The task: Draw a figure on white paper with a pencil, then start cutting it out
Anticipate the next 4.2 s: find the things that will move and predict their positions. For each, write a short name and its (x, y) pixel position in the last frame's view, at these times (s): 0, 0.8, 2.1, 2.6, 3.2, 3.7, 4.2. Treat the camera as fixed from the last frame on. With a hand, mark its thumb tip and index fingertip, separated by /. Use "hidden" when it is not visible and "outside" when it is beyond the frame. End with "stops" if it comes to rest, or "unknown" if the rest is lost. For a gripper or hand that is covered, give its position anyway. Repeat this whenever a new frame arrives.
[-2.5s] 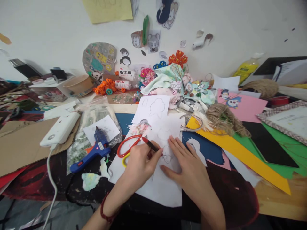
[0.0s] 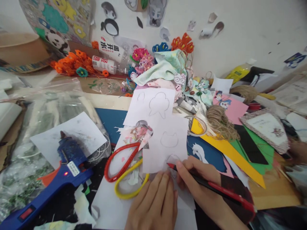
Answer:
red and black pencil: (210, 186) (211, 187) (212, 187) (213, 189) (212, 188) (230, 188) (277, 204)
left hand: (167, 192)/(175, 180) (170, 191)/(173, 180) (172, 192)/(173, 182) (170, 191)/(173, 182) (171, 192)/(173, 181) (171, 192)/(174, 183) (170, 200)/(178, 196)
right hand: (176, 163)/(182, 183) (176, 164)/(183, 187) (177, 164)/(184, 186) (178, 165)/(185, 187) (177, 165)/(185, 187) (195, 159)/(202, 181) (234, 161)/(244, 187)

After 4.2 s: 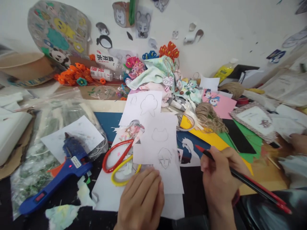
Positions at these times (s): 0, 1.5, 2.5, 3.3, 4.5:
red and black pencil: (240, 177) (206, 158) (208, 152) (214, 158) (211, 161)
white paper with face and cat-head sketches: (160, 147) (155, 130) (155, 132) stops
left hand: (158, 184)/(164, 179) (133, 133)/(130, 130) (162, 178)/(168, 171) (160, 178)/(162, 167) (160, 180)/(162, 169)
right hand: (210, 147)/(218, 168) (191, 143)/(189, 136) (192, 142)/(196, 134) (195, 139)/(198, 135) (191, 140)/(189, 138)

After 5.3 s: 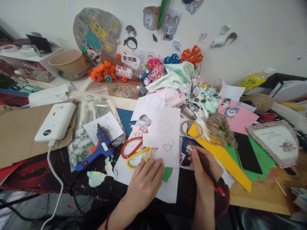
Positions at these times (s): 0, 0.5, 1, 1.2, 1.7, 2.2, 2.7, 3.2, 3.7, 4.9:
red and black pencil: (207, 169) (207, 168) (205, 166) (195, 157) (194, 162) (217, 169) (214, 168) (214, 167) (211, 169) (201, 168)
right hand: (192, 149)/(193, 146) (193, 149)/(197, 143) (182, 149)/(185, 153) (175, 145)/(177, 150) (174, 146)/(177, 158) (199, 143)/(197, 152) (196, 142)/(195, 152) (195, 142)/(194, 152) (188, 144)/(189, 149) (181, 149)/(182, 163)

